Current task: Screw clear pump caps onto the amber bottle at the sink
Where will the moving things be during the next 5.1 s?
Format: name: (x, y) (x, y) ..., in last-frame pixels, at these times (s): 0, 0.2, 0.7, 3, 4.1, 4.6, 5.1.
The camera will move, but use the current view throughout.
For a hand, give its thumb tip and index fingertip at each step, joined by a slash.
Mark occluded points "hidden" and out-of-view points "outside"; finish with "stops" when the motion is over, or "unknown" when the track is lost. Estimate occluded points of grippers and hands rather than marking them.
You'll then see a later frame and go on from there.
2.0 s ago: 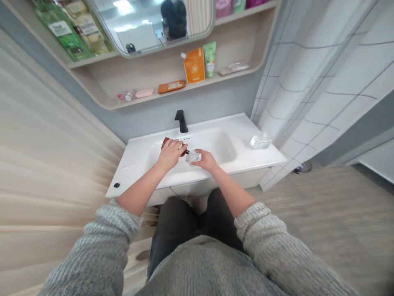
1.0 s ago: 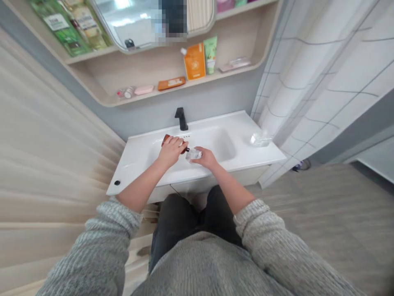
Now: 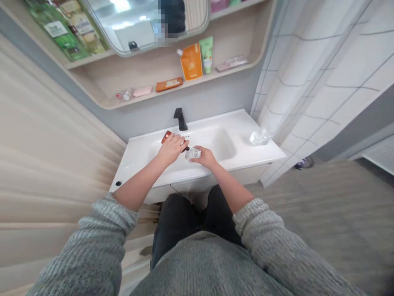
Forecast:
amber bottle: (175, 141) (175, 141) (175, 140) (123, 156) stops
white pump cap: (127, 165) (127, 165) (127, 165) hidden (170, 150) (187, 151) (188, 151)

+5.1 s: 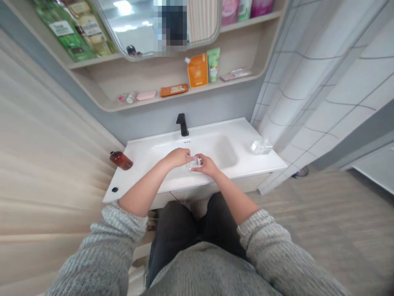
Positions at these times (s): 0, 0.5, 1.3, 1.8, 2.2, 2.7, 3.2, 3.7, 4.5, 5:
amber bottle: (121, 160) (121, 160) (121, 160) (121, 160) (121, 160) (121, 160) (121, 160) (121, 160) (160, 164) (191, 173)
small clear bottle: (195, 164) (195, 165) (195, 166) (195, 163) (198, 160) (244, 152) (251, 152) stops
white pump cap: (191, 158) (191, 153) (191, 162) (193, 160) (198, 158) (252, 146) (258, 145) stops
left hand: (190, 161)/(191, 156) (192, 162)/(192, 153) (189, 165)/(190, 164) (178, 161)/(177, 156) (173, 168)/(172, 165) (172, 171)/(172, 166) (171, 171)/(172, 168) (157, 164)/(157, 160) (162, 165)/(151, 156) (142, 180)/(142, 174)
right hand: (191, 171)/(193, 159) (191, 171)/(193, 159) (191, 173)/(192, 161) (194, 170)/(198, 159) (196, 165)/(203, 157) (235, 153)/(247, 153) (243, 152)/(258, 151) (230, 163)/(234, 163) (202, 177)/(206, 177) (186, 187)/(190, 164)

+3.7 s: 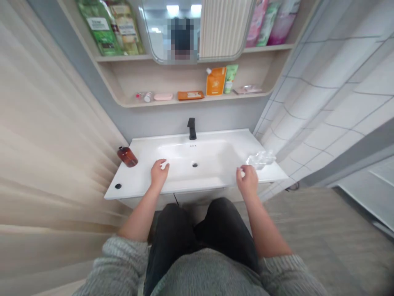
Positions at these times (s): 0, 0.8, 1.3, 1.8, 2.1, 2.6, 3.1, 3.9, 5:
amber bottle: (127, 156) (169, 164) (199, 175) (201, 180) (197, 181) (199, 184) (200, 186) (202, 197) (203, 202)
black screw cap: (118, 186) (118, 186) (118, 186) (140, 177) (157, 170) (193, 175) (194, 180) (194, 194) hidden
left hand: (164, 164)/(164, 160) (171, 165)/(161, 155) (149, 178)/(148, 172) unknown
right hand: (236, 169)/(239, 170) (209, 180)/(213, 181) (194, 189)/(199, 166) (196, 194)/(201, 170) (193, 197)/(196, 172) (195, 199)/(198, 172) (198, 194)/(203, 173) (198, 219)/(199, 184) (202, 224)/(196, 190)

